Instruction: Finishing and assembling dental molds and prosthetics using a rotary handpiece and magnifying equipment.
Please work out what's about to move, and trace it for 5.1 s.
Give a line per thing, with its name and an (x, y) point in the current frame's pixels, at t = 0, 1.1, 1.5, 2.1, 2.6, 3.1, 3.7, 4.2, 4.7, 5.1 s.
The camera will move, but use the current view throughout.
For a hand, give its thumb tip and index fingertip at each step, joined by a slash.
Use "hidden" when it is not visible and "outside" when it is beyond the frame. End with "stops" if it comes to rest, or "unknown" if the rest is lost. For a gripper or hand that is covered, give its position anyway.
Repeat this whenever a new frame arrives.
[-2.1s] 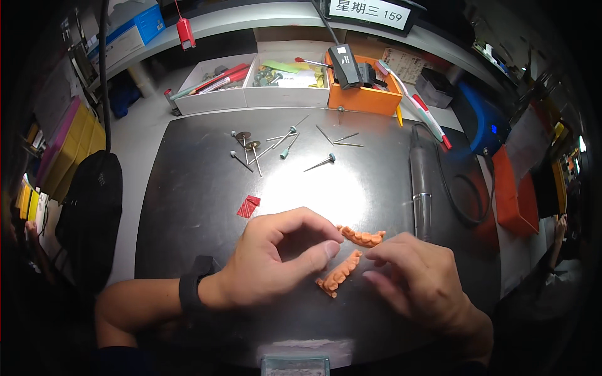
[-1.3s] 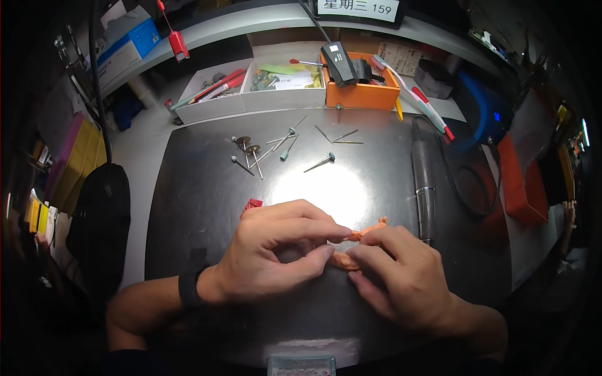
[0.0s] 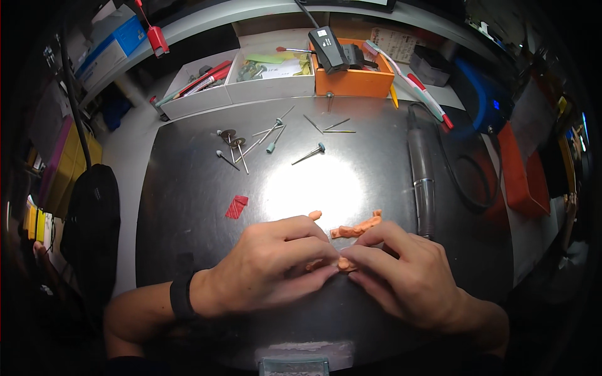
orange dental model: (337, 265) (339, 252) (339, 253) (294, 248) (350, 267) (350, 281) (354, 269) (344, 274) (348, 277) (353, 282)
small white dental crown: hidden hidden hidden hidden (353, 273) (346, 285) (355, 270) (358, 271) (362, 273) (367, 276)
left hand: (327, 272)/(332, 258) (329, 264)/(335, 236) (328, 267)/(332, 240) (282, 246)/(288, 225) (339, 291)/(347, 255) (341, 294)/(350, 264) (340, 285)/(351, 255) (342, 285)/(343, 265) (342, 289)/(341, 273) (347, 294)/(343, 282)
right hand: (358, 273)/(358, 259) (365, 273)/(348, 238) (364, 269)/(344, 241) (327, 264)/(333, 253) (367, 282)/(371, 250) (360, 291)/(370, 269) (367, 282)/(371, 258) (363, 278)/(362, 263) (363, 281)/(368, 268) (370, 281)/(373, 269)

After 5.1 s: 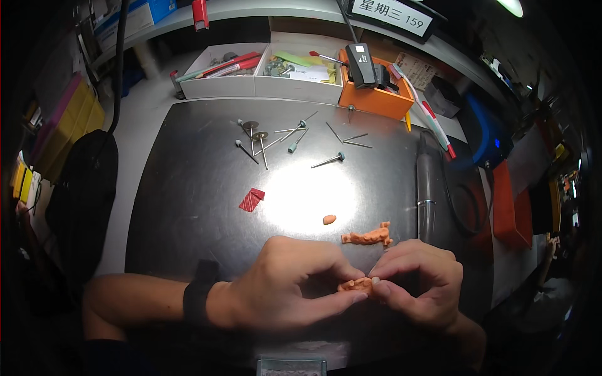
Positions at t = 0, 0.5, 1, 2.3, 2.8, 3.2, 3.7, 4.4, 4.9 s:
orange dental model: (358, 286) (357, 287) (358, 291) (363, 303) (373, 301) (369, 296) (374, 306) hidden hidden
small white dental crown: (375, 280) (372, 284) (367, 289) (388, 279) (378, 256) (366, 259) stops
left hand: (354, 296)/(352, 285) (354, 298)/(353, 282) (348, 300)/(349, 283) (346, 308)/(350, 293) (346, 302)/(359, 277) (351, 297)/(361, 280) (368, 308)/(372, 292) (354, 307)/(377, 285) (361, 304)/(378, 288)
right hand: (374, 285)/(379, 274) (375, 288)/(376, 279) (375, 289)/(375, 281) (391, 286)/(379, 274) (381, 262)/(385, 250) (391, 241)/(394, 231) (411, 90)/(408, 87) (221, 84)/(223, 85) (189, 107)/(172, 100)

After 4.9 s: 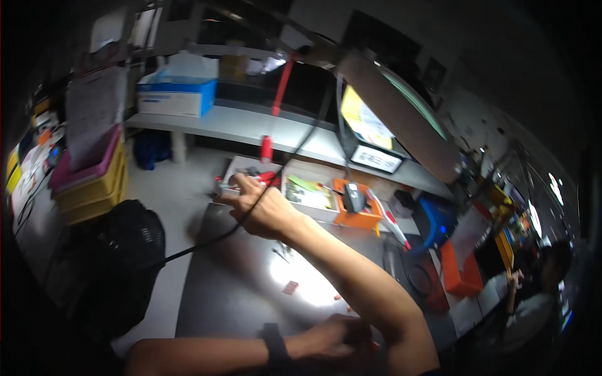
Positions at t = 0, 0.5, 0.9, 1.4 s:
red and white marker: (398, 230) (398, 230) (399, 226) (391, 218)
left hand: (364, 346)/(372, 336) (336, 298)/(325, 290) (207, 177)/(202, 188) (212, 185)/(209, 183)
right hand: (239, 211)/(223, 200) (407, 223)/(405, 220) (400, 229)/(398, 226) (388, 215)/(386, 214)

